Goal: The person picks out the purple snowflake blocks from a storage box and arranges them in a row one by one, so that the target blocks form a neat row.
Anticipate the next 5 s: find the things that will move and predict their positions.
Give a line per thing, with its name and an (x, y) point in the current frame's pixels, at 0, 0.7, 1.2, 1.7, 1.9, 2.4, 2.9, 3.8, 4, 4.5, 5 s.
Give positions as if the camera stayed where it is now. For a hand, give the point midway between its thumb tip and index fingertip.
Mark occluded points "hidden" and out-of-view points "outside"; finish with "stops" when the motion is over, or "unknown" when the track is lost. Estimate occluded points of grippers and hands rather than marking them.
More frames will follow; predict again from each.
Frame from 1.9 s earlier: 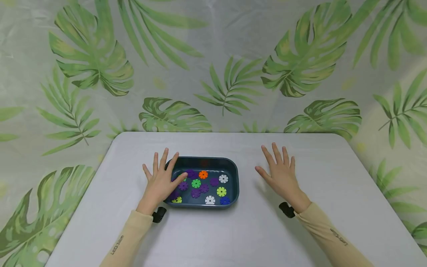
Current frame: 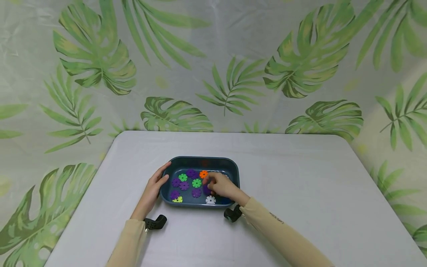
purple snowflake block: (207, 190) (235, 173) (250, 179) stops
purple snowflake block: (215, 181) (215, 181) (215, 181) (215, 181) (215, 181) (215, 181) (214, 182) (221, 176) (241, 172) (263, 182) (262, 183)
right hand: (209, 185) (240, 169) (255, 175) (251, 168) (239, 165) (216, 175) (214, 183) (225, 171) (245, 169) (267, 178) (251, 169)

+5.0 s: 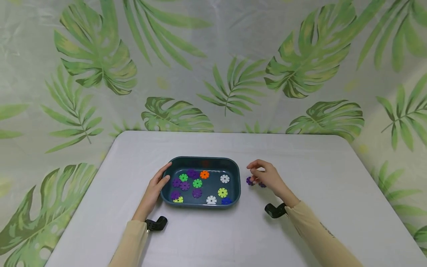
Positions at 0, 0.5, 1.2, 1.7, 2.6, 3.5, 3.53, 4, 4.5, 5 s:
purple snowflake block: (197, 193) (197, 193) (196, 194) (199, 191) (265, 176) (276, 184) stops
right hand: (252, 169) (206, 182) (198, 191) (201, 186) (268, 172) (261, 168) (258, 167) (201, 179) (177, 189) (178, 194)

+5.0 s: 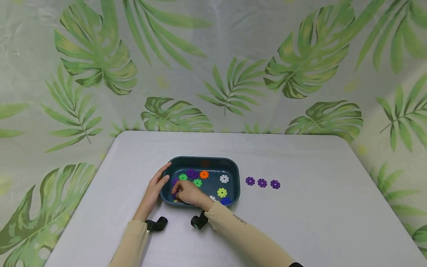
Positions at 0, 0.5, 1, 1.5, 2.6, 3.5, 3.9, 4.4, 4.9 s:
purple snowflake block: (175, 194) (200, 184) (263, 174) (287, 183) stops
purple snowflake block: (184, 186) (184, 186) (184, 186) (184, 186) (184, 186) (185, 186) (188, 182) (205, 174) (265, 169)
right hand: (178, 194) (202, 179) (266, 169) (290, 179) (215, 166) (186, 184) (188, 183) (207, 169) (265, 164)

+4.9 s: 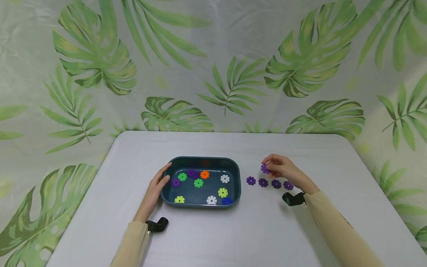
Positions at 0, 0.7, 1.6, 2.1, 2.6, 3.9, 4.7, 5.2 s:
purple snowflake block: (266, 168) (302, 185) stops
purple snowflake block: (191, 173) (191, 173) (191, 173) (191, 173) (191, 174) (272, 166) (318, 188) (317, 188)
right hand: (266, 164) (303, 181) (239, 158) (197, 168) (193, 174) (272, 162) (315, 183) (281, 164)

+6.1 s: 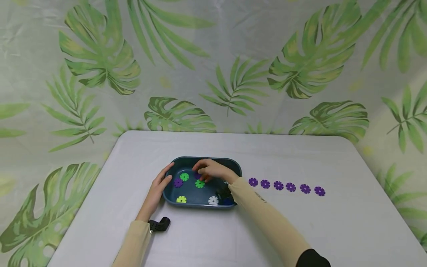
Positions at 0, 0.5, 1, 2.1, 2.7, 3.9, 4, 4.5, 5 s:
purple snowflake block: (197, 175) (198, 176) (199, 177) (302, 175) (334, 192) stops
right hand: (199, 170) (199, 176) (200, 176) (303, 171) (338, 187) (208, 165) (200, 168) (184, 175) (183, 180)

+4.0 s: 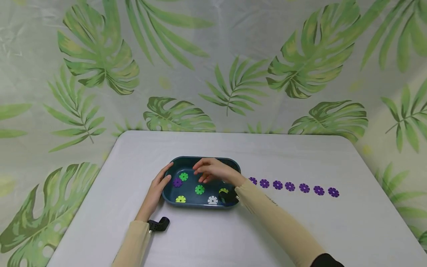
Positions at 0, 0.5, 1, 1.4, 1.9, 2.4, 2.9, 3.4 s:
purple snowflake block: (177, 182) (177, 182) (178, 183) (185, 180) (223, 167) (288, 173) (342, 190) (354, 195)
right hand: (199, 168) (183, 175) (182, 180) (189, 176) (227, 162) (291, 169) (346, 187) (353, 193)

